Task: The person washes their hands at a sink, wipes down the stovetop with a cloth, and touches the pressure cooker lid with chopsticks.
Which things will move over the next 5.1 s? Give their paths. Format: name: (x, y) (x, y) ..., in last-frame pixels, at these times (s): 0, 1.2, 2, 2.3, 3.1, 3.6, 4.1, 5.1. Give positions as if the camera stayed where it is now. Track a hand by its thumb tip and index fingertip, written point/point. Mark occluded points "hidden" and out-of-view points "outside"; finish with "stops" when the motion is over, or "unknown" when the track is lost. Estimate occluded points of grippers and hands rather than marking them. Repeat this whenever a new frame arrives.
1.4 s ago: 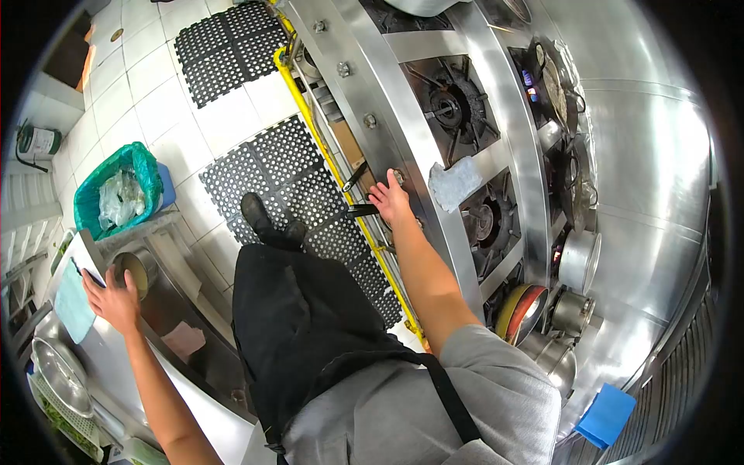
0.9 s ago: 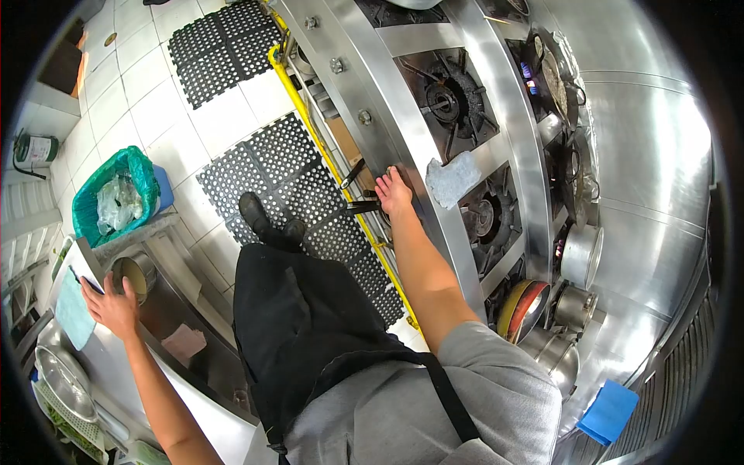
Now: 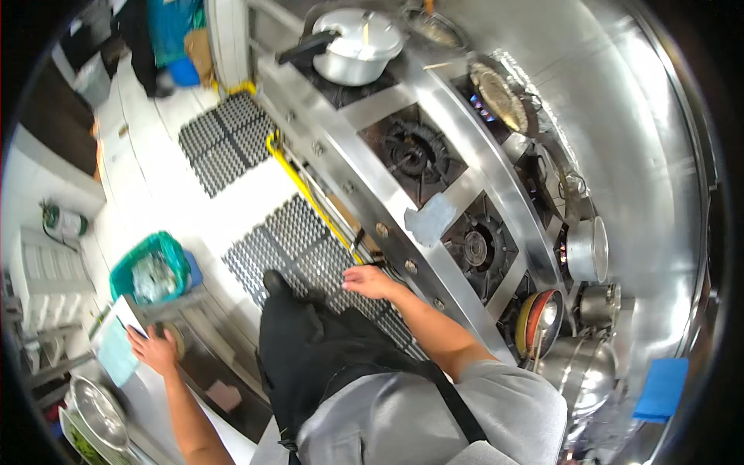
right hand: (347, 283)/(348, 272) (418, 211)/(443, 202) (421, 208)/(440, 200) stops

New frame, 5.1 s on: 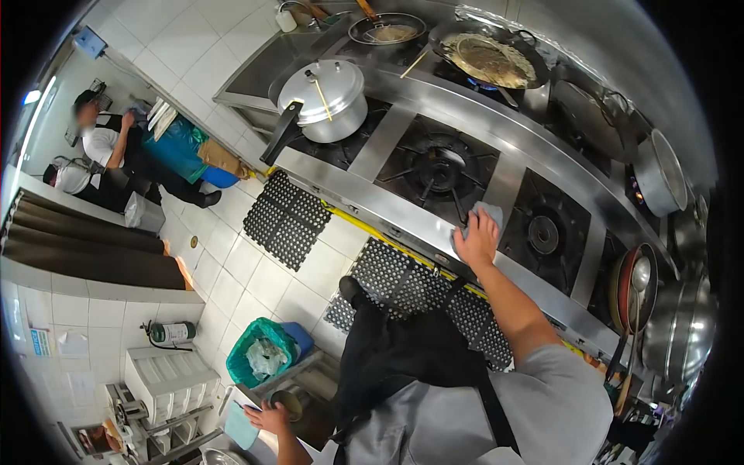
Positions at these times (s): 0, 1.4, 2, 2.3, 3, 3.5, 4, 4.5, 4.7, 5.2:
grey-blue cloth: (485, 220) (482, 213) (482, 214) (484, 212) (485, 213) (485, 213) (476, 212) (459, 210) stops
wooden chopstick: (322, 98) (322, 98) (322, 98) (322, 98) (322, 98) (322, 98) (322, 98) (312, 92) stops
left hand: (276, 403)/(264, 402) (289, 82)/(304, 67) (292, 87)/(309, 70) (294, 87)/(309, 71) (300, 73)/(309, 60) (307, 74)/(307, 71) stops
right hand: (459, 230)/(472, 212) (459, 221)/(473, 205) (460, 223)/(474, 206) (461, 222)/(475, 206) (461, 223)/(475, 207) (462, 223)/(475, 208) (444, 193)/(455, 190) (319, 117)/(326, 111) (320, 107)/(324, 105) (324, 109)/(328, 108)

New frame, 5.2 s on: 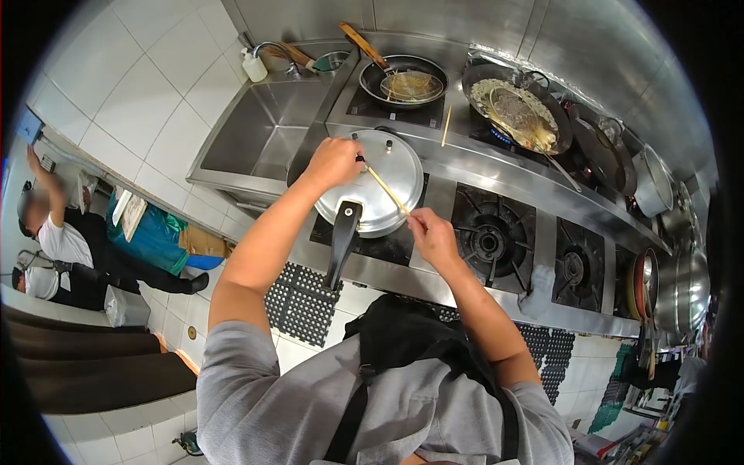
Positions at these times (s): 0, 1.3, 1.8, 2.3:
right hand: (411, 220)/(414, 218) (411, 232)/(406, 230) (406, 235)/(398, 232) (408, 236)/(399, 232)

